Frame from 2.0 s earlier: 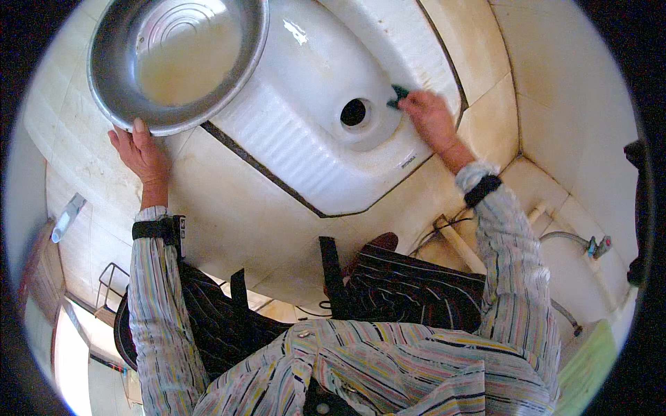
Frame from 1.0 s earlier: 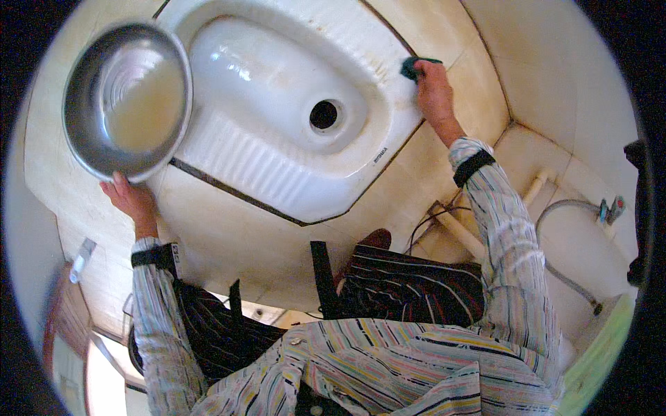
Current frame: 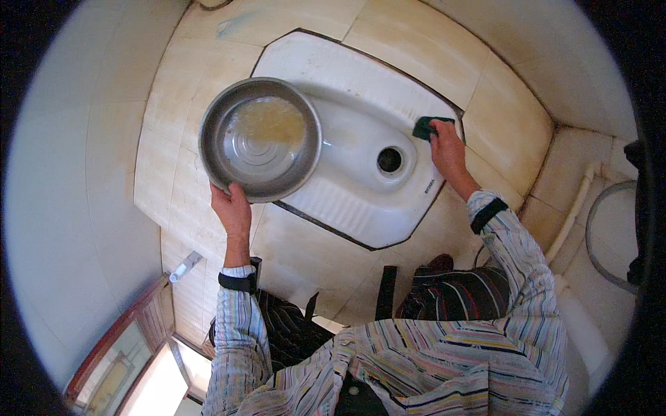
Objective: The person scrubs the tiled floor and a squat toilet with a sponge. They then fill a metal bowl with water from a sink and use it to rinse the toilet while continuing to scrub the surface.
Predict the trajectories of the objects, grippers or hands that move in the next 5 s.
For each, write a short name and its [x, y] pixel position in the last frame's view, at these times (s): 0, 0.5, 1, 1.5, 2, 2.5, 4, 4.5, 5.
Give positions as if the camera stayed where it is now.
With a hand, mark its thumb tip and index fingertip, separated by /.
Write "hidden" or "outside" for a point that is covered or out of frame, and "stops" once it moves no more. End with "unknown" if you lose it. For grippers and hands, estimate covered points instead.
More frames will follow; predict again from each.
metal bowl: [260, 139] [266, 138] [167, 160] [175, 159] stops
green scouring sponge: [429, 128] [418, 122] [382, 197] [367, 217] [301, 154] [260, 144] [321, 100] [312, 141] [350, 169]
left hand: [232, 182]/[217, 165] [220, 183]/[193, 169] [173, 191]/[172, 190] [255, 190]/[228, 180] stops
right hand: [432, 137]/[431, 123] [423, 133]/[421, 120] [396, 203]/[389, 198] [391, 229]/[370, 229] [311, 181]/[305, 157] [272, 170]/[260, 147] [316, 95]/[316, 99] [319, 130]/[317, 132] [354, 175]/[360, 175]

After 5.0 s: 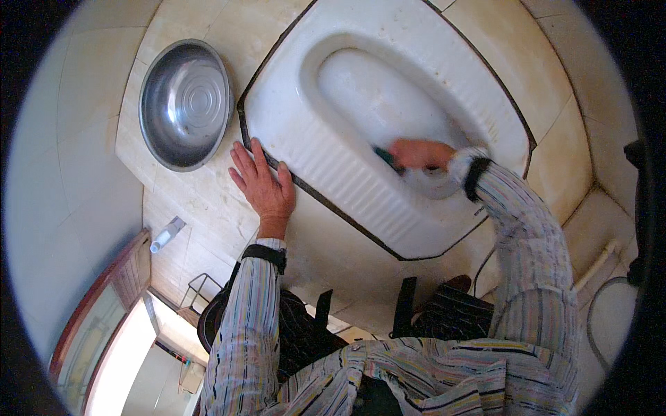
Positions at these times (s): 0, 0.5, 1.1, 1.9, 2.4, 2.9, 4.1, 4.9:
green scouring sponge: [388, 158] [348, 120] [333, 105] [406, 165] [344, 59] [373, 68] [330, 68] [363, 130]
right hand: [392, 166]/[396, 167] [358, 132]/[357, 134] [344, 120]/[348, 128] [414, 163]/[416, 159] [324, 73]/[332, 73] [378, 76]/[375, 66] [336, 53]/[332, 54] [374, 146]/[370, 146]

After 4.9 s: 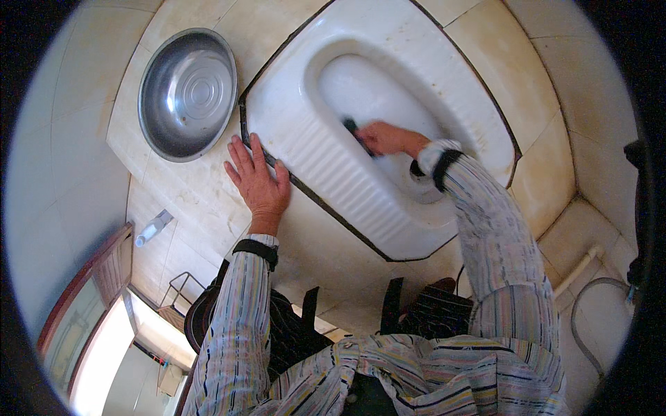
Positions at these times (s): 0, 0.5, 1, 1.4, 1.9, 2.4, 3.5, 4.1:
green scouring sponge: [357, 134] [335, 112] [295, 171] outside [276, 63] outside outside [480, 51]
right hand: [367, 151]/[363, 151] [345, 130]/[340, 128] [315, 183]/[311, 178] [357, 13]/[357, 8] [292, 74]/[291, 71] [372, 2]/outside [444, 4]/outside [483, 62]/[483, 66]

